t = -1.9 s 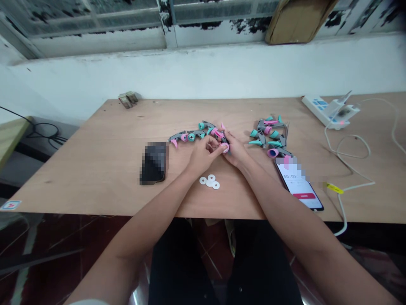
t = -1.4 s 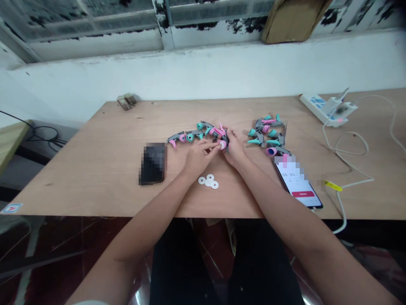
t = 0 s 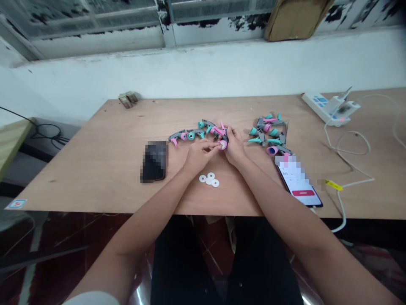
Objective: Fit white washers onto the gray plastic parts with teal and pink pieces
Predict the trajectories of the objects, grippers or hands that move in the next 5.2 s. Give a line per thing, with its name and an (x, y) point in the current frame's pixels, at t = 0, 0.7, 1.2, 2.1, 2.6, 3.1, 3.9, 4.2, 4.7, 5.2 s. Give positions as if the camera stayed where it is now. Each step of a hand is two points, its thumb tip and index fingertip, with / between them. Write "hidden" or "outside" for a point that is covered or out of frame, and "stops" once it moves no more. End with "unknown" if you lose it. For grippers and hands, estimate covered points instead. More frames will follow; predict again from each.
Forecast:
gray spray head with pink collar: (225, 139) (223, 142) (224, 140) (224, 139) (223, 139) (222, 140) (214, 142) stops
gray spray head with teal collar: (258, 136) (258, 136) (258, 136) (258, 136) (258, 136) (258, 136) (251, 136) (248, 135) (230, 127) (220, 136)
left hand: (221, 147)/(222, 146) (226, 150)/(213, 149) (223, 148)/(218, 146) (220, 147)/(218, 146) (218, 148)/(219, 145) (212, 142)/(211, 146) (214, 180)/(216, 171) (213, 173)/(214, 168) (217, 172)/(214, 169) (217, 174)/(217, 171)
right hand: (228, 123)/(225, 127) (218, 127)/(216, 133) (222, 123)/(218, 130) (227, 124)/(223, 129) (229, 125)/(226, 130) (223, 126)/(226, 128) (242, 131)/(239, 126) (246, 137)/(246, 129) (228, 128)/(228, 116) (220, 133)/(218, 124)

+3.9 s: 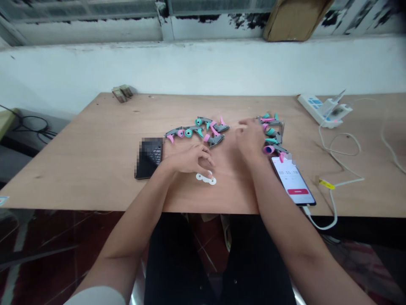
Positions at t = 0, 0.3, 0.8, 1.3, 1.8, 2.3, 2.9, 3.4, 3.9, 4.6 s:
gray spray head with teal collar: (249, 134) (247, 134) (230, 125) (220, 133) (218, 132) (209, 139) stops
white washer: (210, 174) (212, 168) (212, 167) (214, 169) (213, 159) (206, 136) (208, 133) (208, 134) hidden hidden
left hand: (211, 178)/(213, 169) (211, 172)/(212, 167) (214, 170)/(211, 167) (215, 172)/(215, 169) (218, 162)/(213, 160) (209, 134)/(206, 132) (208, 134)/(208, 128) (203, 136)/(205, 133) (203, 139)/(206, 139) (204, 141)/(205, 142)
right hand: (241, 130)/(238, 125) (244, 136)/(244, 128) (227, 126)/(227, 114) (219, 131)/(217, 122) (216, 132)/(216, 123) (206, 141)/(202, 129) (207, 139)/(206, 129) (208, 138)/(204, 130) (206, 141)/(201, 134) (208, 141)/(201, 135)

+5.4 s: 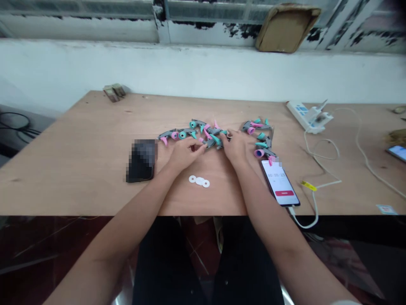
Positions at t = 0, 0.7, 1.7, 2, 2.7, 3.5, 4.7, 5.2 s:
gray spray head with pink collar: (249, 127) (249, 128) (206, 136) (202, 139) (203, 141) (203, 140) (190, 143) (187, 145)
gray spray head with teal collar: (265, 141) (265, 141) hidden hidden hidden hidden (258, 139) (243, 132)
white washer: (206, 184) (206, 184) (203, 146) (202, 135) (203, 139) hidden hidden hidden
left hand: (206, 146)/(204, 149) (208, 158)/(201, 162) (206, 137)/(207, 133) (201, 135)/(201, 133) (204, 139)/(204, 132) (201, 140)/(203, 133) (190, 138)/(193, 136) (203, 182)/(201, 178)
right hand: (223, 133)/(224, 133) (238, 133)/(240, 129) (210, 127)/(213, 128) (205, 132)/(207, 130) (204, 135)/(204, 134) (202, 140)/(200, 128) (235, 136)/(239, 127) (236, 132)/(240, 124)

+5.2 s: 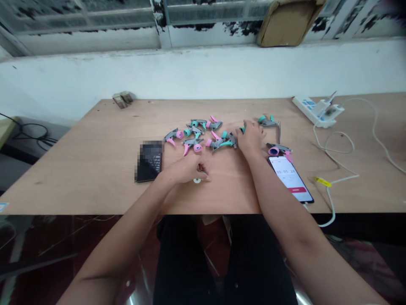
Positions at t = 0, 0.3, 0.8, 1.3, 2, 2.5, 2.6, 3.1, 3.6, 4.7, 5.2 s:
gray spray head with teal collar: (247, 130) (247, 125) (223, 137) (218, 143) (219, 141) (217, 142) (216, 143) (218, 143) (217, 144) (220, 143) (245, 128)
white washer: (204, 175) (204, 175) (209, 159) (215, 141) (218, 140) (216, 141) (215, 142) (216, 142) hidden (219, 141) hidden
left hand: (209, 181)/(206, 177) (206, 180)/(201, 177) (216, 139)/(213, 148) (220, 141)/(208, 143) (217, 144)/(220, 141) (216, 143)/(220, 144) (215, 142)/(216, 143) (214, 144)/(215, 144) (216, 144)/(216, 143) (216, 144)/(218, 141) (213, 140)/(214, 140)
right hand: (240, 130)/(244, 123) (240, 117)/(240, 117) (214, 125)/(210, 127) (221, 126)/(216, 147) (223, 125)/(214, 139) (221, 126)/(213, 140) (218, 127)/(212, 141) (220, 127)/(215, 143) (218, 130)/(211, 140) (219, 133)/(212, 134) (244, 129)/(247, 122)

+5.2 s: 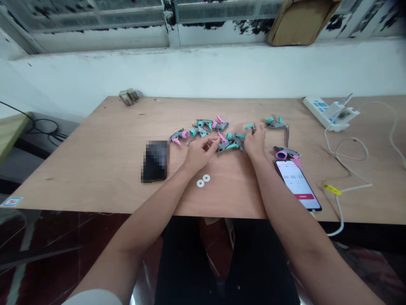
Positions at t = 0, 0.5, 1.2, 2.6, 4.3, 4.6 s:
gray spray head with pink collar: (287, 154) (287, 154) hidden (223, 135) (218, 138) (221, 138)
white washer: (206, 178) (206, 178) (209, 177) (216, 133) hidden hidden
left hand: (219, 141)/(220, 141) (221, 142)/(215, 152) (209, 182)/(208, 176) (218, 135)/(213, 134) (212, 136)/(214, 136) (214, 137)/(214, 136)
right hand: (251, 130)/(254, 123) (245, 133)/(256, 126) (247, 139)/(250, 133) (226, 124)/(226, 130) (221, 128)/(220, 130) (222, 125)/(221, 131)

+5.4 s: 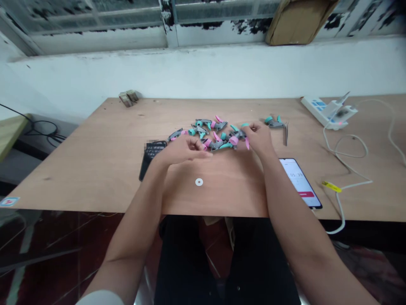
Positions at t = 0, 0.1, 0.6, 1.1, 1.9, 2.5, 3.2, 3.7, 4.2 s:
gray spray head with pink collar: (240, 136) (243, 139) (242, 154) stops
gray spray head with teal collar: (273, 123) (273, 123) (273, 123) (273, 123) (273, 122) (252, 125) (227, 116) (213, 132) (216, 133)
white washer: (199, 182) (199, 182) (199, 182) (197, 179) (197, 180) (198, 181) (207, 126) (208, 130) (212, 130)
left hand: (211, 160)/(204, 159) (205, 179)/(203, 173) (206, 184)/(203, 174) (199, 182)/(201, 180) (200, 183)/(201, 178) (203, 182)/(198, 180) (208, 127)/(204, 126) (210, 128)/(203, 131) (208, 134)/(209, 130)
right hand: (242, 127)/(244, 133) (249, 127)/(251, 135) (251, 128)/(254, 124) (252, 128)/(253, 127) (259, 129)/(266, 121) (253, 130)/(256, 125) (240, 107)/(232, 109) (213, 122)/(213, 133) (217, 122)/(217, 133)

